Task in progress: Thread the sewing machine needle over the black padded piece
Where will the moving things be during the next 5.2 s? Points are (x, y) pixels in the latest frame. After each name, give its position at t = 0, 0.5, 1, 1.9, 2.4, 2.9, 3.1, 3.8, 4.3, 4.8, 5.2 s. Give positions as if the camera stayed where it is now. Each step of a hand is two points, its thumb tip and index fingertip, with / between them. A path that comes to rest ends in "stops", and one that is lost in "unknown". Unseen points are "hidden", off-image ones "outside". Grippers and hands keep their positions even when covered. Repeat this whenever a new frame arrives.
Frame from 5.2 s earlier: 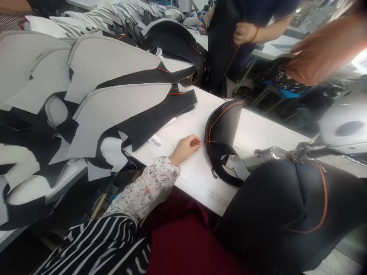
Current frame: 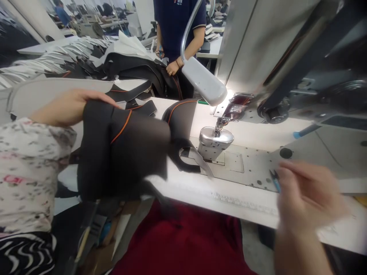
black padded piece with orange piping and white lining: (123, 151) (118, 143) (137, 139) stops
blue thread snips: (277, 183) (283, 189) (283, 189) (283, 189) (283, 189) (283, 189) (283, 189) (276, 182) (255, 181) (219, 181) (219, 181)
thin sewing thread: hidden (222, 125) (220, 135) (227, 170) hidden hidden hidden hidden hidden (208, 184) (209, 180)
left hand: (109, 113)/(120, 116) (112, 126)/(124, 116) (154, 148)/(157, 139) (213, 173)/(220, 168) (227, 159)/(233, 154) (230, 189)/(234, 194) (234, 226)/(233, 227) (214, 176)/(213, 176) (206, 173)/(208, 176) (203, 183)/(204, 183) (208, 181)/(207, 183)
right hand: (272, 162)/(275, 161) (224, 126)/(227, 128) (231, 131)/(233, 136) (238, 179)/(239, 178) unknown

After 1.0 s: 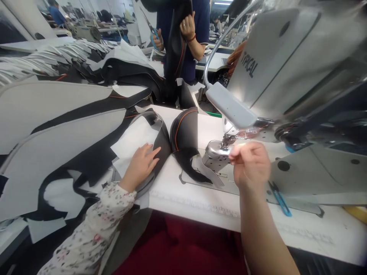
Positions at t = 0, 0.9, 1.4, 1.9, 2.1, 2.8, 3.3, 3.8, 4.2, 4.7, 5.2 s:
blue thread snips: (280, 199) (280, 199) (280, 199) (280, 199) (280, 199) (274, 193) (258, 194) (223, 195) (224, 195) (233, 185) (234, 187)
thin sewing thread: (231, 151) (234, 185) hidden hidden hidden hidden hidden (215, 199) (218, 197) (223, 150) (222, 144)
left hand: (156, 159)/(159, 150) (223, 189)/(228, 183) (236, 175)/(239, 169) (238, 205)/(240, 209) (243, 245)/(241, 246) (222, 192)/(220, 191) (213, 188)/(214, 191) (210, 198)/(210, 199) (217, 198)/(216, 200) (219, 151)/(218, 152) (219, 145)/(220, 148)
right hand: (242, 148)/(243, 153) (245, 195)/(244, 191) unknown

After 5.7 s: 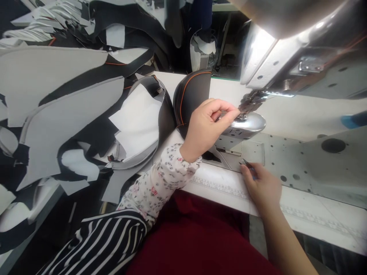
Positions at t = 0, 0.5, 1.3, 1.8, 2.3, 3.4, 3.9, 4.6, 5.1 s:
blue thread snips: (250, 168) (250, 169) (250, 168) (260, 151) (280, 117) (272, 119) (216, 208) (270, 114) (269, 146)
thin sewing thread: (240, 112) (240, 111) (241, 111) (251, 113) (248, 115) (245, 116) (249, 114) (253, 111) (254, 129)
left hand: (235, 112)/(235, 117) (235, 112)/(235, 118) (237, 111)/(236, 117) (239, 113)/(238, 117) (240, 113)/(238, 118) (241, 114)/(240, 116) (231, 146)/(231, 141) (233, 174)/(238, 172) (237, 147)/(241, 140)

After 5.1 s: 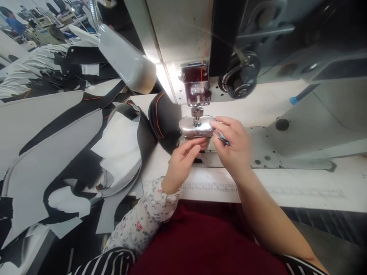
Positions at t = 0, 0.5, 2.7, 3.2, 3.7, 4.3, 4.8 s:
blue thread snips: (222, 138) (224, 142) (243, 161) (243, 161) (243, 161) (243, 161) (242, 158)
thin sewing thread: (209, 128) (207, 134) (205, 130) (203, 131) (199, 133) (195, 132) (193, 132)
left hand: (200, 145)/(205, 139) (200, 143)/(207, 137) (207, 150)/(211, 139) (194, 142)/(203, 142) (196, 146)/(208, 146) (190, 145)/(198, 147) (194, 146)/(203, 148)
right hand: (217, 134)/(211, 122) (214, 138)/(210, 135) unknown

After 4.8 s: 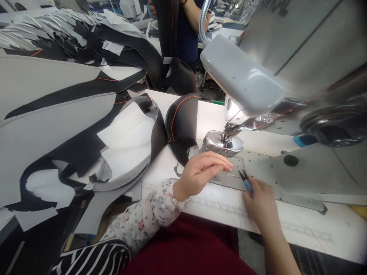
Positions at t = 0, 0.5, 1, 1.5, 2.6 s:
blue thread snips: (247, 183) (249, 179) (242, 159) (269, 175) (312, 200)
left hand: (224, 166)/(233, 171) (224, 163)/(234, 167) (223, 157)/(234, 161) (240, 198)/(246, 201) outside
right hand: (249, 189)/(249, 176) (242, 179)/(247, 171) (230, 158)/(241, 151) (256, 171)/(261, 168) outside

